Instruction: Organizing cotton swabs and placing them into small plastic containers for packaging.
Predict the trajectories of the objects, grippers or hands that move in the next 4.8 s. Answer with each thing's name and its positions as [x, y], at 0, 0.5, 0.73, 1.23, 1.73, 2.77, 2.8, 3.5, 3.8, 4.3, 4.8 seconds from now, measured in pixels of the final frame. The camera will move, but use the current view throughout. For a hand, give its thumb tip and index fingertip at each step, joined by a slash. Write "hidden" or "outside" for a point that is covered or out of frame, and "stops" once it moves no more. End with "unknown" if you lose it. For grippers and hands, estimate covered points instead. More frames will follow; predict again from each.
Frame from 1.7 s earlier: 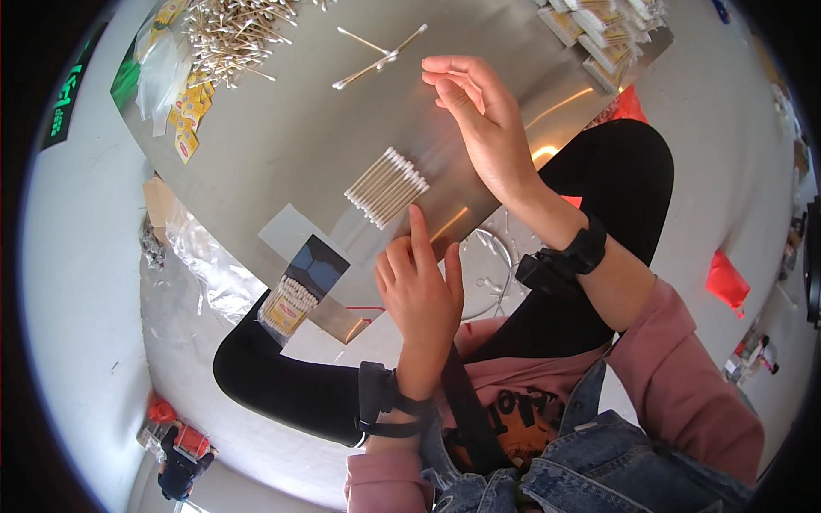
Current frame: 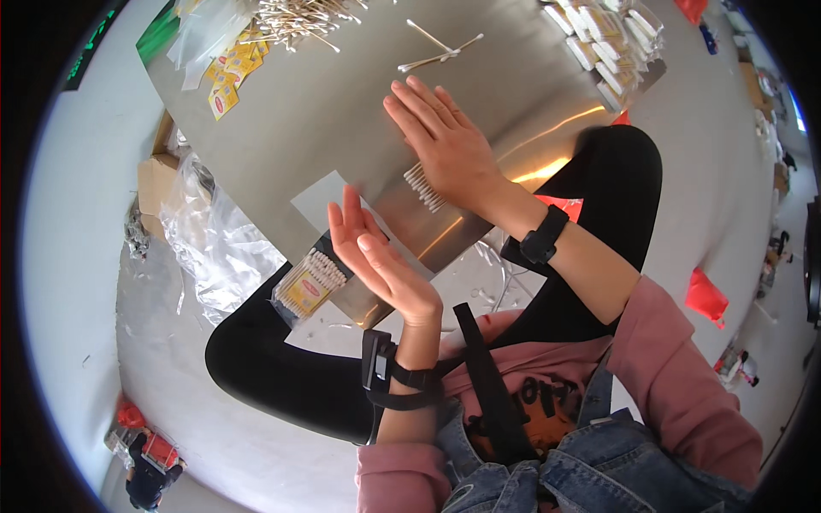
row of cotton swabs: [425, 186] [399, 201] [407, 190] [403, 193] [410, 190] [410, 191] [413, 191] [412, 191] [405, 188] [408, 185] [415, 188]
single wooden cotton swab: [425, 62] [425, 62] [425, 62] [425, 62] [425, 62] [425, 62] [423, 62] [437, 244] hidden hidden hidden
left hand: [356, 237]/[332, 204] [368, 241]/[352, 227] [482, 249]/[437, 204] [482, 251]/[420, 203] [481, 255]/[427, 204] [473, 262]/[411, 209] [473, 262]/[411, 210] [412, 243]/[354, 210] [332, 242]/[301, 222] [359, 216]/[327, 184] [312, 248]/[296, 210]
right hand: [413, 139]/[392, 99] [383, 152]/[367, 118] [435, 143]/[422, 115] [421, 194]/[416, 193] [427, 194]/[411, 187] [466, 62]/[451, 53] [449, 59]/[435, 54] [461, 245]/[458, 238] [440, 210]/[439, 205] [444, 136]/[417, 116] [441, 118]/[437, 86]

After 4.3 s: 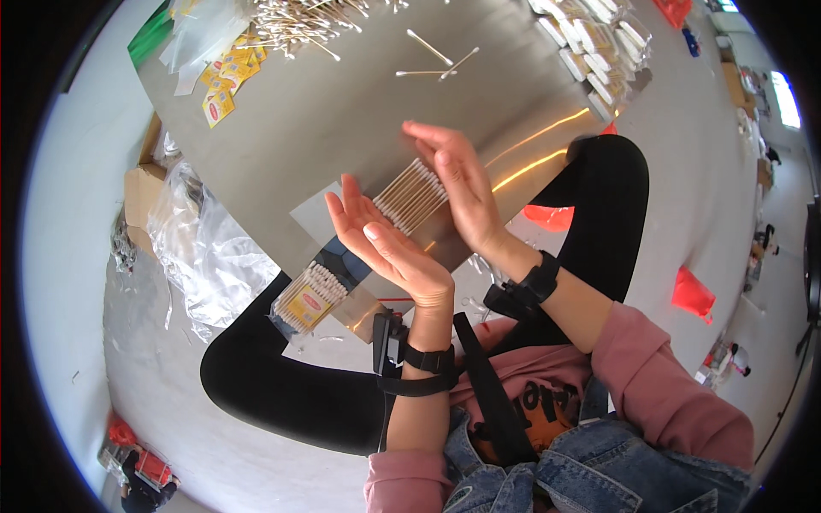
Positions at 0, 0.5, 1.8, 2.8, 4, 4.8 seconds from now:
row of cotton swabs: [410, 196] [416, 199] [384, 218] [344, 252] hidden hidden
clear swab packet with yellow label: [308, 299] [308, 299] [308, 299] [328, 277] [324, 281] [314, 285]
left hand: [362, 228]/[327, 195] [315, 261]/[295, 223] [344, 240]/[323, 197] [279, 249]/[301, 263] [283, 248]/[307, 269] [306, 282]/[273, 255]
right hand: [446, 148]/[417, 128] [443, 130]/[437, 98] [368, 182]/[347, 141] [333, 216]/[303, 181] [313, 236]/[284, 205] [336, 219]/[313, 189]

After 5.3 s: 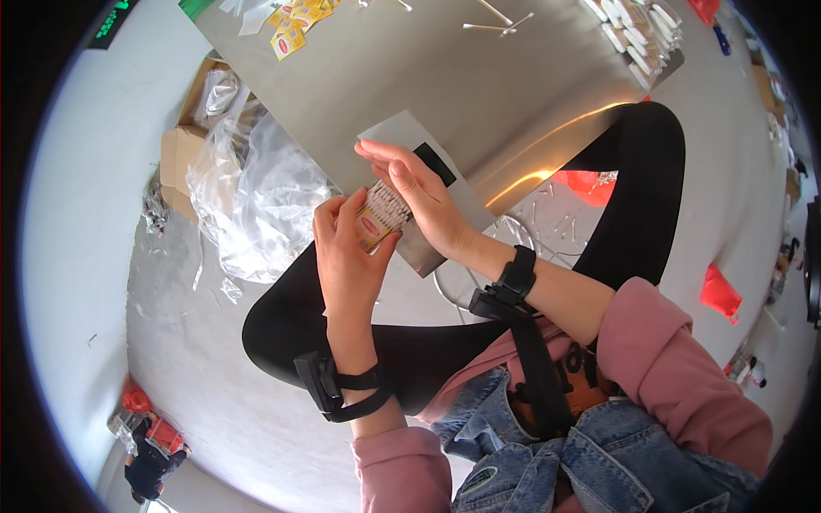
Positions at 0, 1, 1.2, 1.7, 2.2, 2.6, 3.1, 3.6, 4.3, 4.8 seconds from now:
clear swab packet with yellow label: [377, 217] [372, 223] [365, 225] [360, 240] [333, 287] [379, 242] [456, 175] [456, 185] [453, 186] [461, 180]
left hand: [393, 237]/[364, 193] [384, 228]/[366, 191] [350, 203]/[343, 190] [369, 203]/[360, 210] [336, 248]/[329, 259] [357, 240]/[352, 226] [452, 177]/[446, 163] [446, 189]/[444, 176] [460, 190]/[448, 172] [463, 190]/[450, 166]

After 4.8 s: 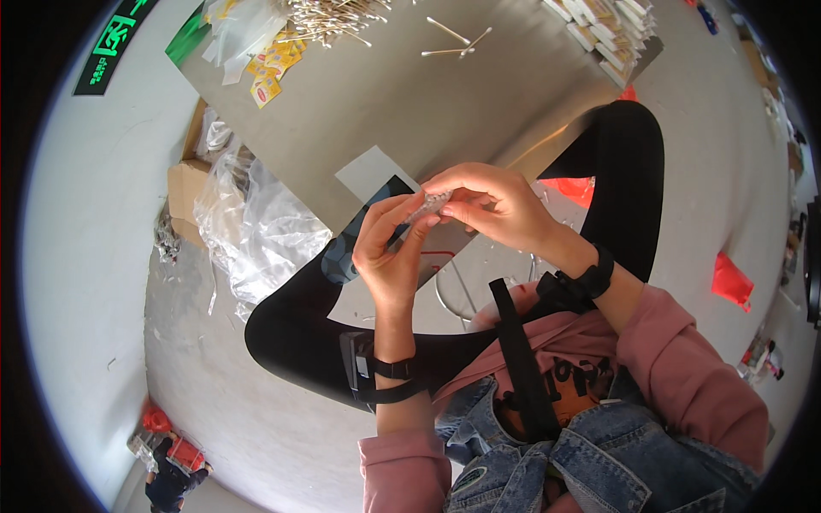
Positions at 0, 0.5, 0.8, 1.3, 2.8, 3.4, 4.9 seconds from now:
left hand: [435, 215]/[419, 195] [428, 210]/[418, 198] [422, 212]/[419, 201] [418, 211]/[422, 202] [416, 208]/[419, 202] [415, 207]/[422, 203] [420, 212]/[414, 194]
right hand: [445, 205]/[432, 189] [443, 200]/[432, 195] [435, 201]/[426, 201] [434, 199]/[429, 201] [432, 198]/[426, 202] [430, 202]/[427, 201] [433, 221]/[418, 195]

